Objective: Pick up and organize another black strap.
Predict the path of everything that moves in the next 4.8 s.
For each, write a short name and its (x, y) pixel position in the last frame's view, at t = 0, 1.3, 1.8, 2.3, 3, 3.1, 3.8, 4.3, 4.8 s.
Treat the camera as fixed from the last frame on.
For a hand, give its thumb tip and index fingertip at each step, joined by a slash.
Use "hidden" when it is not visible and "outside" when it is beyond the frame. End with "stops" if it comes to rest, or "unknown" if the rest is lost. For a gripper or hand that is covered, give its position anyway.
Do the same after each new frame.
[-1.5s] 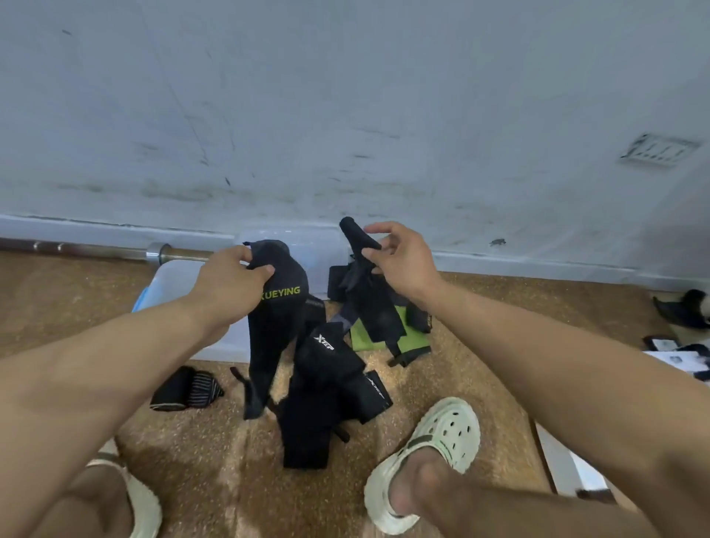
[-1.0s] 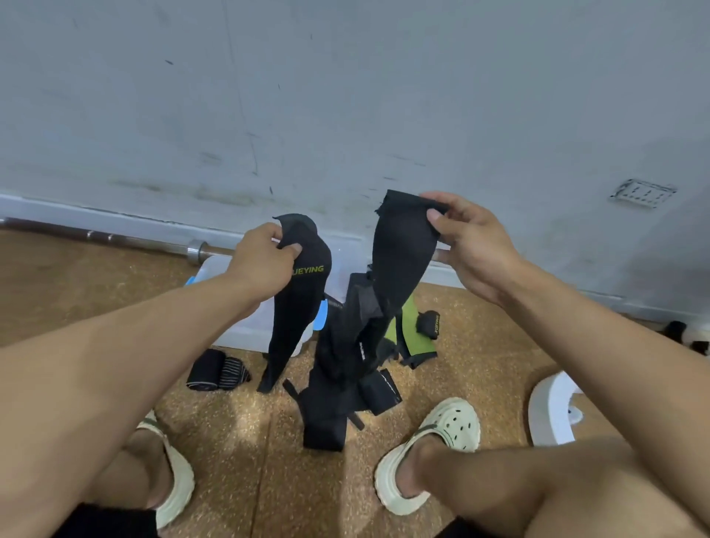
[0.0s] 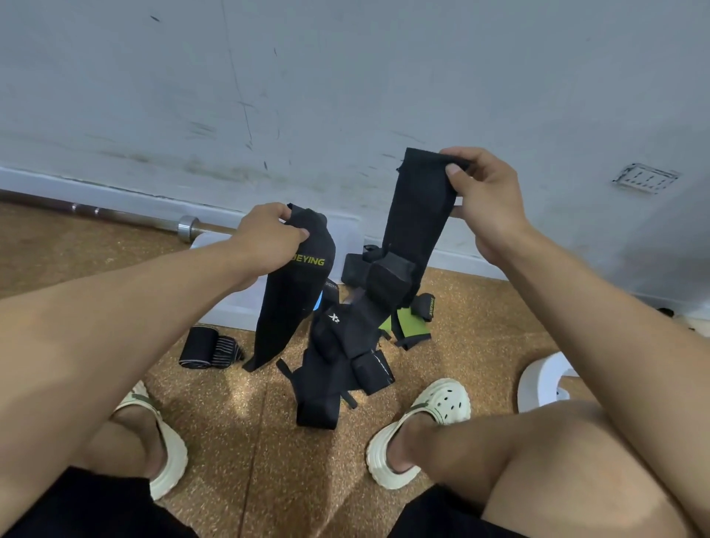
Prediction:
black XUEYING wrist strap: (294, 283) (380, 298) (387, 302) (383, 283) (303, 285) (290, 288) (284, 242) (300, 288) (310, 268)
black XUEYING wrist strap: (423, 306) (425, 301) (424, 301) (474, 213) (339, 261) (327, 262) (346, 229) (336, 218) (310, 176)
left hand: (304, 226)/(303, 220) (387, 261)/(387, 255) (388, 271)/(385, 265) (383, 250)/(374, 240) (295, 216)/(320, 195) (284, 213)/(308, 195) (289, 203)/(292, 201) (319, 242)/(325, 235) (297, 200)/(301, 209)
right hand: (455, 170)/(442, 157) (412, 327)/(416, 317) (433, 311)/(433, 312) (498, 193)/(484, 207) (300, 251)/(326, 234) (304, 226)/(326, 216) (370, 181)/(381, 161) (327, 188)/(317, 200) (332, 204)/(323, 196)

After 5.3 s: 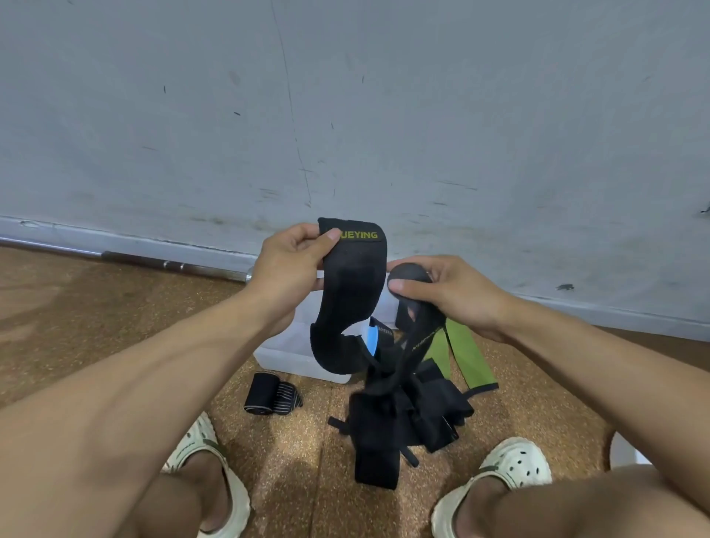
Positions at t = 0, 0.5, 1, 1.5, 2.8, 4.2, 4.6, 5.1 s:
black XUEYING wrist strap: (418, 327) (393, 338) (428, 344) (351, 346) (363, 343) (354, 393) (321, 385) (329, 393)
black XUEYING wrist strap: (352, 283) (373, 284) (306, 313) (344, 257) (363, 261) (344, 282) (353, 300) (362, 303)
left hand: (334, 231)/(339, 238) (363, 295)/(364, 295) (317, 254)/(320, 259) (323, 241)/(325, 240) (364, 284)/(347, 250) (341, 248)/(344, 236) (351, 296)/(366, 269) (360, 287)/(359, 263)
right hand: (393, 285)/(384, 283) (402, 238)/(417, 257) (412, 277)/(413, 288) (363, 282)/(362, 282) (375, 279)/(381, 284) (367, 340)/(369, 342) (398, 251)/(385, 251) (383, 270)/(386, 266)

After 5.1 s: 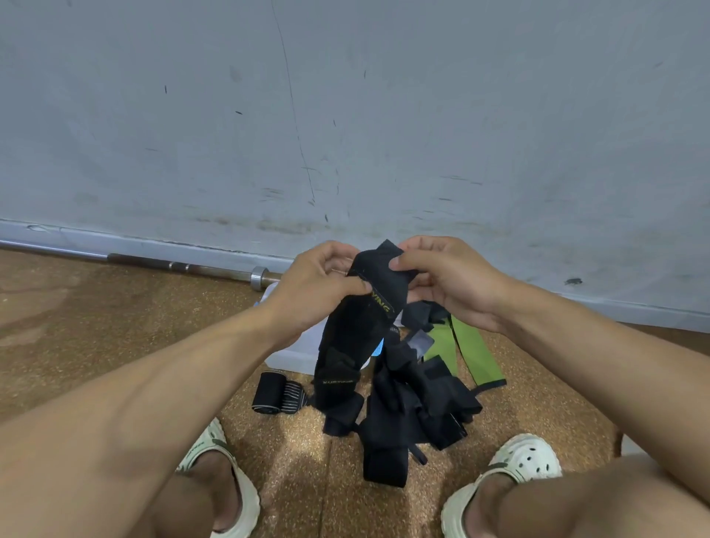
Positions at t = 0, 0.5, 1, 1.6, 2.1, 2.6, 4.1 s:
black XUEYING wrist strap: (337, 393) (347, 379) (345, 383) (347, 385) (345, 389) (342, 390) (325, 406)
black XUEYING wrist strap: (368, 302) (363, 268) (369, 277) (375, 284) (379, 289) (377, 294) (366, 285)
left hand: (366, 286)/(365, 261) (390, 261)/(382, 235) (376, 268)/(375, 243) (378, 275)/(379, 259) (375, 264)/(385, 250) (381, 268)/(378, 252) (353, 236)/(380, 246)
right hand: (389, 268)/(392, 263) (392, 245)/(402, 240) (383, 258)/(386, 225) (387, 263)/(384, 244) (388, 262)/(394, 246) (389, 266)/(388, 262) (390, 256)/(379, 232)

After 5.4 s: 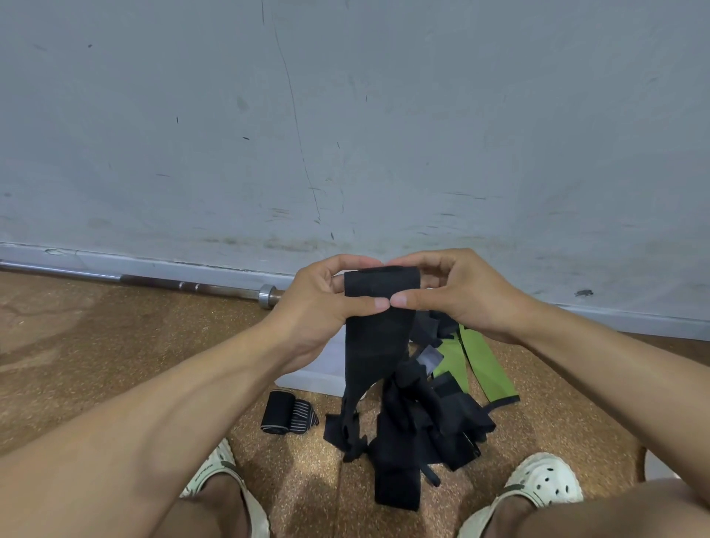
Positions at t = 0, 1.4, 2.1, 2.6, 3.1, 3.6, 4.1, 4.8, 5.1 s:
black XUEYING wrist strap: (337, 429) (354, 412) (360, 410) (359, 399) (354, 413) (360, 413) (370, 419) (378, 402) (378, 423)
black XUEYING wrist strap: (379, 313) (379, 310) (389, 304) (385, 303) (377, 300) (382, 295) (383, 296) (365, 294) (363, 296)
left hand: (383, 307)/(379, 270) (375, 309)/(372, 266) (385, 292)/(387, 272) (379, 272)/(392, 274) (379, 296)/(375, 263) (377, 279)/(378, 263) (375, 284)/(382, 269) (358, 242)/(377, 251) (356, 251)/(358, 252)
right hand: (396, 300)/(385, 267) (392, 296)/(385, 269) (392, 286)/(397, 261) (391, 293)/(391, 266) (389, 281)/(372, 270) (393, 279)/(382, 255) (399, 275)/(388, 249) (369, 283)/(362, 260) (360, 293)/(352, 275)

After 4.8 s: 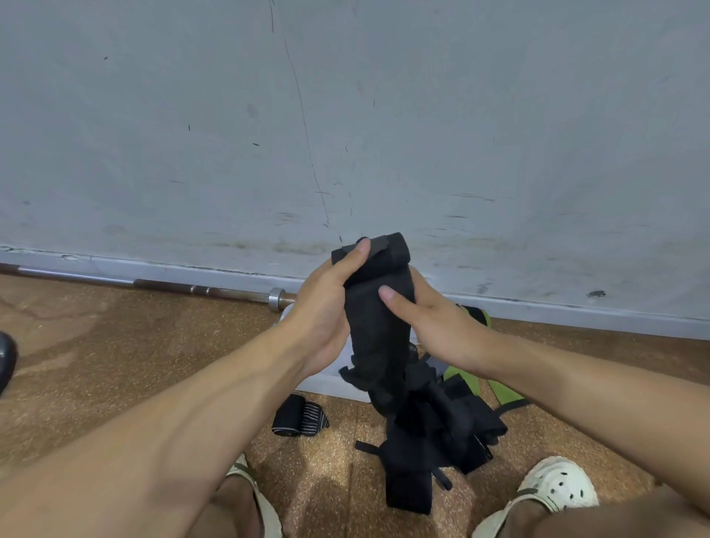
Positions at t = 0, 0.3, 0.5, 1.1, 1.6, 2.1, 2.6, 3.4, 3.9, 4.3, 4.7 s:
black XUEYING wrist strap: (390, 405) (391, 426) (391, 437) (388, 410) (370, 419) (393, 408) (401, 415) (400, 373) (328, 360) (378, 370) (346, 395)
black XUEYING wrist strap: (376, 297) (374, 300) (371, 297) (355, 298) (369, 296) (380, 300) (372, 298) (341, 280) (339, 278) (356, 282) (362, 296)
left hand: (369, 246)/(388, 255) (367, 255)/(369, 256) (366, 253)/(359, 252) (343, 246)/(329, 247) (373, 288)/(367, 249) (386, 276)/(396, 271) (350, 248)/(373, 262) (314, 240)/(322, 246) (314, 238)/(314, 247) (339, 253)/(350, 255) (365, 275)/(356, 258)
right hand: (380, 287)/(373, 263) (372, 296)/(363, 278) (361, 306)/(363, 280) (361, 322)/(364, 309) (388, 267)/(376, 258) (393, 277)/(385, 257) (386, 288)/(403, 275) (376, 300)/(384, 319) (348, 323)/(350, 330) (377, 334)/(396, 340) (387, 301)/(394, 280)

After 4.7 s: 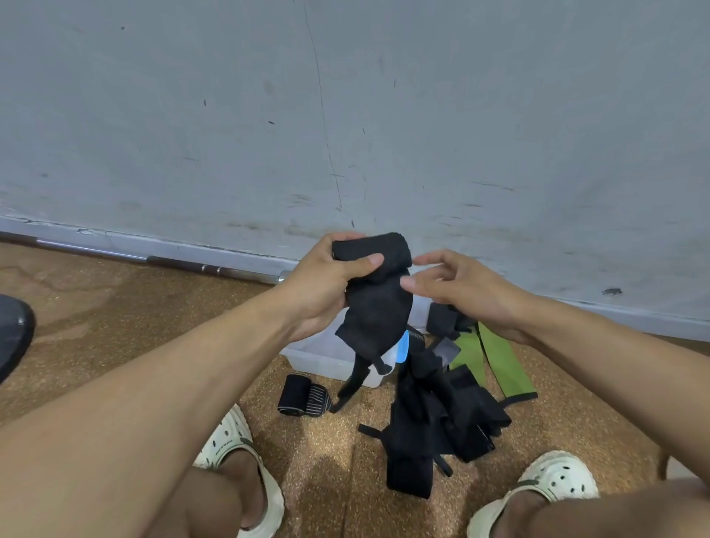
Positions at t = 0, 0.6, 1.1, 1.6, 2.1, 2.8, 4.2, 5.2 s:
black XUEYING wrist strap: (355, 377) (405, 393) (401, 365) (404, 355) (404, 344) (384, 310) (390, 287) (400, 282)
black XUEYING wrist strap: (375, 280) (396, 276) (389, 268) (396, 277) (397, 274) (392, 269) (392, 269) (400, 272)
left hand: (379, 259)/(370, 241) (386, 240)/(411, 265) (379, 253)/(390, 249) (385, 255)/(400, 259) (391, 279)/(390, 249) (389, 269)/(393, 257) (380, 295)/(386, 251) (398, 285)/(393, 265)
right hand: (401, 285)/(408, 265) (406, 286)/(409, 238) (417, 248)/(394, 245) (415, 283)/(408, 258) (408, 275)/(398, 259) (417, 267)/(400, 246) (413, 282)/(399, 256) (409, 284)/(399, 251)

